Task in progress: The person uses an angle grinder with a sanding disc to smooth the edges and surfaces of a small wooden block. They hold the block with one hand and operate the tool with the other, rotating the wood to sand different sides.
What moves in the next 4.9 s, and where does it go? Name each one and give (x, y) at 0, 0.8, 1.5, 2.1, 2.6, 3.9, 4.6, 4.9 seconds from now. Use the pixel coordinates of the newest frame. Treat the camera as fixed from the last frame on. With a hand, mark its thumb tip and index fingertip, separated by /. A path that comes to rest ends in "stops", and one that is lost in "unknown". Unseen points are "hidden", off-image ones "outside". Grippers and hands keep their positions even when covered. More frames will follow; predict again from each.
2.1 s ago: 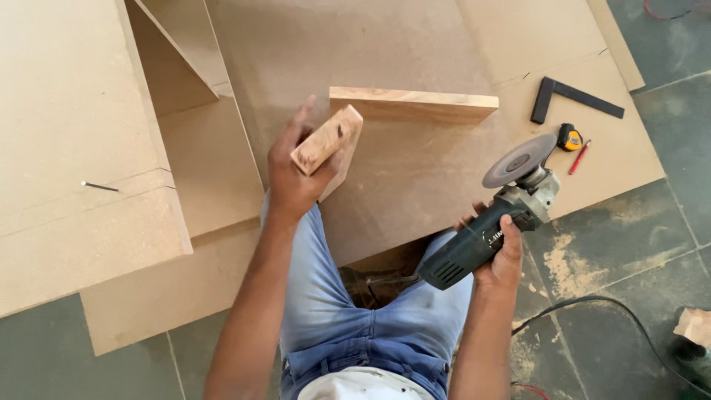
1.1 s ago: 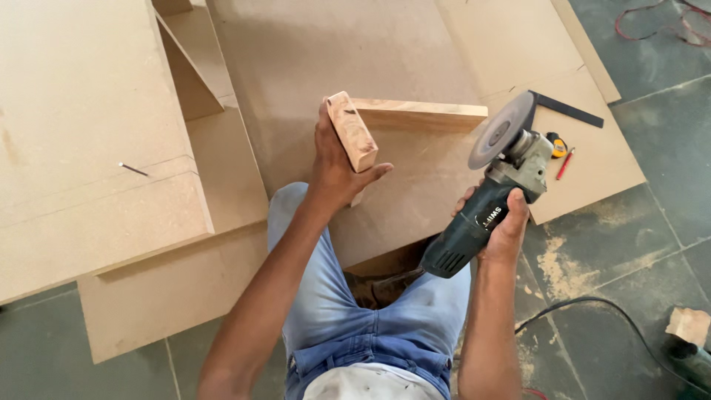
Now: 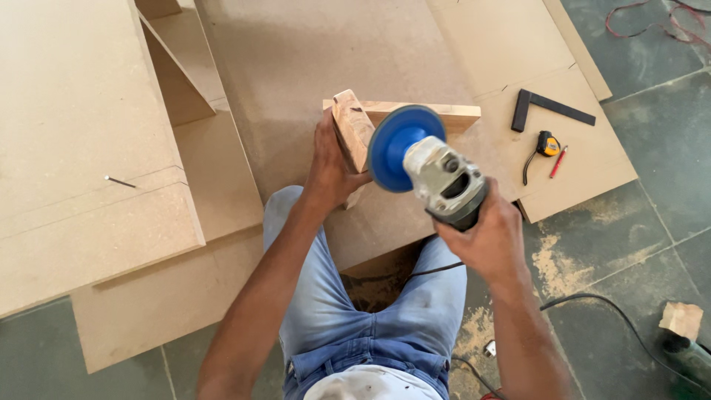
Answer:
angle grinder with sanding disc: (444, 183) (446, 184) (439, 186) (459, 173) (469, 170) (449, 182) (453, 180) (487, 183)
right hand: (434, 214)/(467, 184) (437, 216)/(469, 180) (433, 218)/(460, 182) (445, 206)/(477, 170) (450, 203)/(482, 168) (438, 212)/(469, 179) (440, 207)/(473, 172) (460, 200)/(490, 175)

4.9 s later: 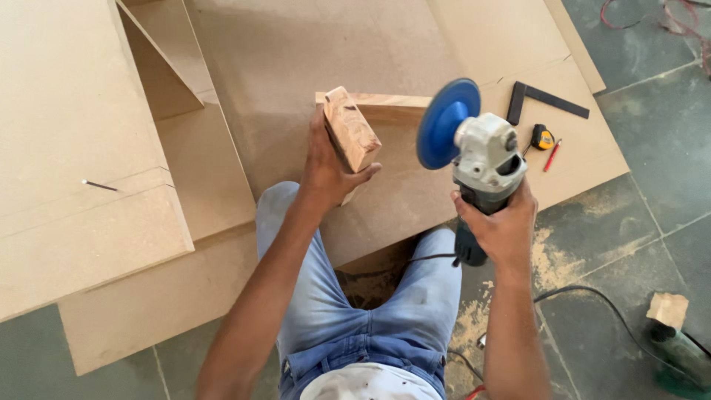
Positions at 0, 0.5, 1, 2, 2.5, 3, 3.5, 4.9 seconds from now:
light wooden block with knots: (351, 134) (351, 144) (418, 123) (366, 171) (299, 162) (299, 153) (298, 149) (299, 157)
angle grinder with sanding disc: (483, 178) (514, 210) (534, 202) (541, 212) (502, 219) (428, 202) (373, 218) (388, 208)
left hand: (380, 169)/(322, 103) (347, 168)/(335, 129) (377, 177)/(368, 162) (351, 222)/(355, 234) (292, 197)/(325, 197) (302, 181)/(329, 178) (310, 187)/(339, 176) (309, 192)/(332, 180)
right hand: (456, 195)/(487, 169) (501, 205)/(508, 194) (526, 208)/(529, 204) (536, 214)/(539, 200) (501, 219)/(505, 197) (425, 234)/(449, 203) (393, 256)/(412, 223) (406, 247)/(425, 213)

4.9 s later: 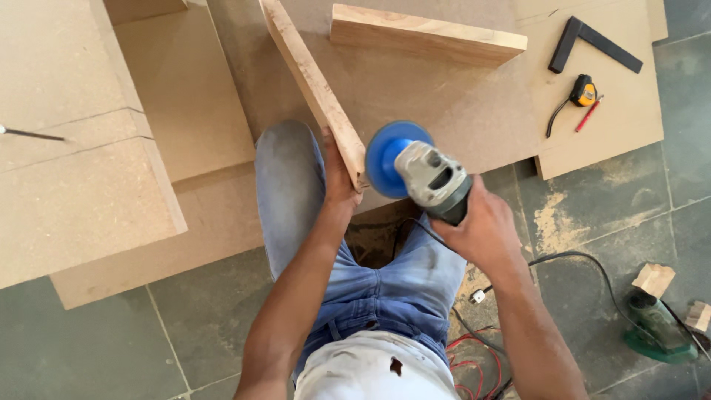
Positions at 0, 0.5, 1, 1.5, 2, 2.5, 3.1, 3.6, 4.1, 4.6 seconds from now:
light wooden block with knots: (314, 91) (316, 91) (314, 99) (307, 106) (319, 135) (327, 138) (330, 81) (327, 103) (310, 74) (322, 82)
angle grinder with sanding disc: (433, 183) (480, 189) (485, 181) (513, 147) (487, 137) (488, 120) (507, 122) stops
left hand: (322, 137)/(350, 124) (321, 136)/(348, 128) (318, 149)/(336, 138) (304, 158)/(338, 168) (322, 182)/(340, 175) (328, 183)/(344, 193) (359, 195)/(336, 177) (358, 177)/(334, 149) (340, 130)/(317, 109) (322, 130)/(339, 133)
right hand: (432, 220)/(461, 183) (457, 200)/(468, 181) (478, 174)/(478, 171) (523, 155)/(492, 133) (463, 157)/(463, 159) (454, 136)/(474, 132) (365, 118)/(350, 131) (358, 140)/(349, 141) (353, 160)/(344, 157) (347, 145)/(343, 138)

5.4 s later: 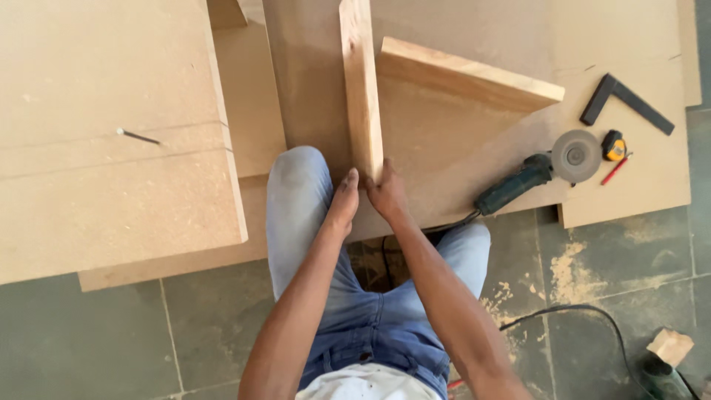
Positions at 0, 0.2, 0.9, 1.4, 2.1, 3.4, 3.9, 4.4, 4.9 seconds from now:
light wooden block with knots: (362, 89) (356, 101) (350, 82) (354, 91) (381, 68) (362, 112) (358, 90) (354, 103) (361, 102)
left hand: (352, 173)/(357, 174) (354, 171)/(362, 176) (377, 176)/(358, 174) (344, 172)/(359, 179) (353, 120)/(377, 110) (362, 168)/(366, 171) (360, 165)/(363, 151) (357, 176)/(355, 158) (367, 208)/(370, 191)
right hand: (367, 179)/(378, 159) (374, 183)/(372, 167) (380, 177)/(366, 168) (357, 200)/(369, 171) (387, 111)/(410, 88) (412, 171)/(406, 155) (378, 171)/(399, 143) (370, 177)/(383, 155) (384, 210)/(393, 190)

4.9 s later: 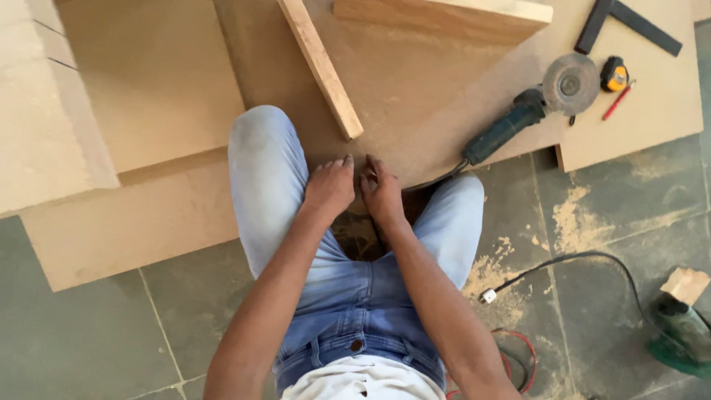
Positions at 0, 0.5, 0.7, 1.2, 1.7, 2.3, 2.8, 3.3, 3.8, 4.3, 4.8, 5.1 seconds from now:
light wooden block with knots: (317, 58) (317, 58) (317, 58) (317, 58) (317, 58) (331, 71) (340, 85) (338, 85) (329, 83) (341, 86) (339, 83) (342, 75)
left hand: (344, 178)/(347, 159) (347, 159)/(339, 135) (347, 156)/(336, 121) (346, 159)/(351, 133) (335, 147)/(334, 123) (333, 130)/(322, 126) (341, 135)/(348, 128) (346, 142)/(351, 135) (338, 142)/(350, 137) (350, 145)/(349, 134) (355, 147)/(354, 131) (360, 153)/(357, 132)
right hand: (362, 178)/(369, 155) (364, 177)/(370, 155) (364, 177)/(370, 155) (367, 177)/(371, 154) (354, 161)/(376, 134) (365, 156)/(366, 155) (388, 161)/(381, 156) (398, 164)/(383, 151) (375, 172)/(381, 134) (396, 163)/(384, 155) (395, 165)/(380, 166) (396, 167)/(384, 165)

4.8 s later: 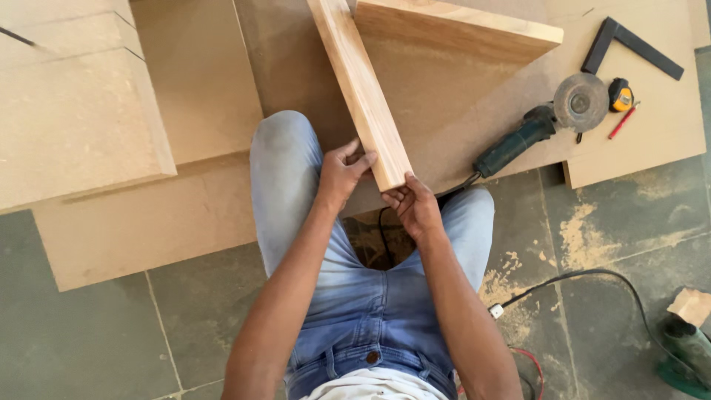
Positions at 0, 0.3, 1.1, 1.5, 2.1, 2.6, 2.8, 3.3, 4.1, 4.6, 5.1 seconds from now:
light wooden block with knots: (360, 91) (361, 84) (359, 91) (356, 89) (340, 85) (362, 86) (364, 88) (364, 89) (338, 81) (354, 97) (362, 99)
left hand: (374, 154)/(372, 138) (377, 159)/(373, 140) (374, 157)/(368, 162) (366, 161)/(364, 164) (358, 161)/(367, 154) (374, 153)/(370, 160) (371, 155)/(373, 156) (370, 161)/(377, 149) (354, 158)/(359, 155) (355, 149)/(365, 153) (382, 153)/(378, 148)
right hand: (410, 173)/(395, 173) (410, 175)/(398, 173) (415, 170)/(407, 167) (406, 174)/(415, 161) (379, 184)/(392, 172) (405, 176)/(396, 181) (409, 176)/(393, 178) (410, 177)/(398, 174) (373, 187)/(393, 170) (380, 156)/(381, 152) (383, 161)/(381, 145)

